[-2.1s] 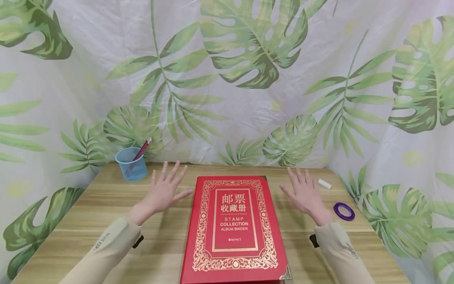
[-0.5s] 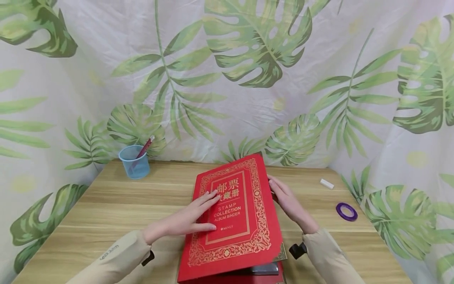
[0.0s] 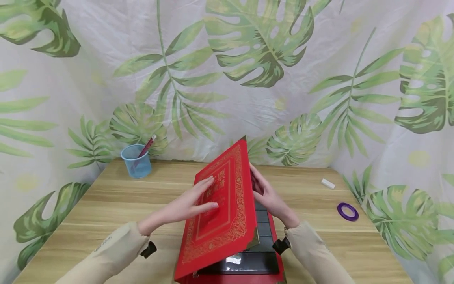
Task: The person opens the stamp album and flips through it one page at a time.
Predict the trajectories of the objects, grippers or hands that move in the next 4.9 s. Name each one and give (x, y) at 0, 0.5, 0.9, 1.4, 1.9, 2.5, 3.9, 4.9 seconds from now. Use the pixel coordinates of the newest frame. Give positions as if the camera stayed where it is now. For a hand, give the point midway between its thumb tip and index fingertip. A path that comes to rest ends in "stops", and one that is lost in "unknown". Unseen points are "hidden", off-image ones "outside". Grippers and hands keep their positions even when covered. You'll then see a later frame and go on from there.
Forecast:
red stamp album binder: (219, 207) (210, 207) (205, 208) (190, 207) (173, 207) (138, 211) (135, 227) (139, 226)
left hand: (207, 191) (221, 163) (218, 161) (195, 157) (170, 154) (114, 165) (99, 209) (160, 220)
right hand: (238, 174) (220, 175) (217, 180) (240, 196) (250, 206) (250, 210) unknown

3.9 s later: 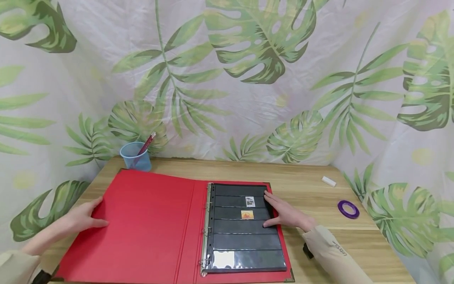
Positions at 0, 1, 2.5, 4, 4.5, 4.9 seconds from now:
left hand: (99, 207) (160, 218) (173, 219) unknown

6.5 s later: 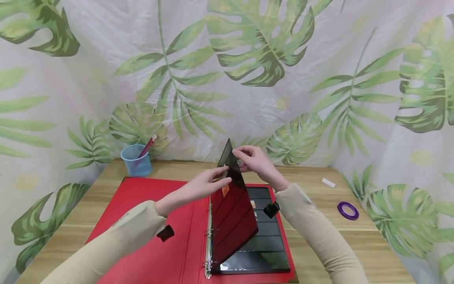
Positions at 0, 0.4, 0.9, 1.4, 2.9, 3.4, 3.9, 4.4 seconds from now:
black page with gray and orange stamps: (231, 209) (224, 209) (210, 207) (183, 209) (169, 223) (170, 226) stops
left hand: (221, 172) (220, 166) (207, 164) (174, 165) (138, 202) (147, 209) (160, 218) unknown
right hand: (225, 152) (219, 159) (217, 169) (238, 188) (251, 202) stops

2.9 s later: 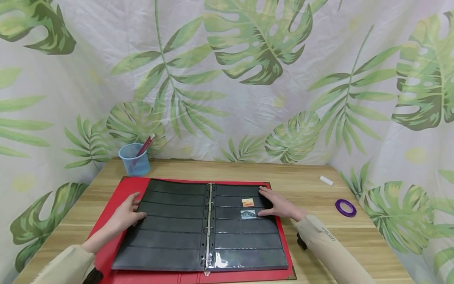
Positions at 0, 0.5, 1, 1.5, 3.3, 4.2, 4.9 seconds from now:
black page with orange and teal stamps: (245, 226) (245, 226) (245, 226) (245, 226) (247, 222) (243, 212) (235, 206)
left hand: (136, 200) (146, 208) (158, 217) unknown
right hand: (250, 201) (249, 200) (251, 198) (250, 199) (261, 193) (256, 168) (240, 158)

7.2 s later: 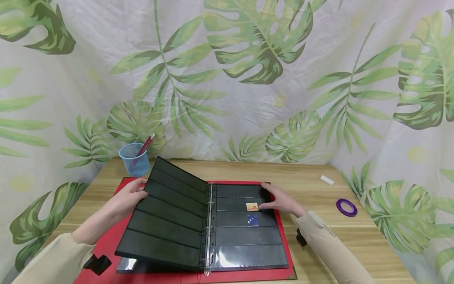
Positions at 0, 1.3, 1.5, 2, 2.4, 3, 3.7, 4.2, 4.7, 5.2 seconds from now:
black page with orange and dark blue stamps: (247, 225) (247, 225) (247, 225) (247, 225) (247, 225) (246, 225) (247, 225) (247, 222) (248, 219) (244, 212)
left hand: (146, 187) (144, 211) (154, 212) (158, 217) unknown
right hand: (251, 194) (252, 196) (252, 196) (251, 196) (251, 197) (251, 198) (251, 198) (259, 194) (259, 184) (252, 168)

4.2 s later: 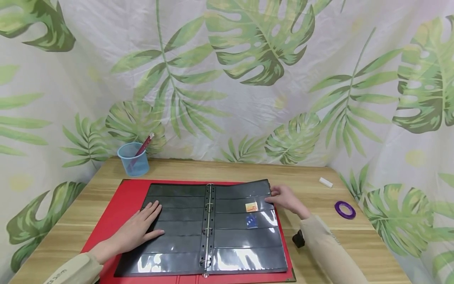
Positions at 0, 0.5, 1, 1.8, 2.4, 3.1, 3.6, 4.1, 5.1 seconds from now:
black page with orange and dark blue stamps: (246, 224) (247, 220) (243, 214) (228, 207) (220, 207) (192, 207) (172, 215) (163, 220) (167, 226)
right hand: (258, 196) (259, 185) (251, 169) (226, 153) (211, 152) (211, 155) (230, 175) (246, 191) (251, 196)

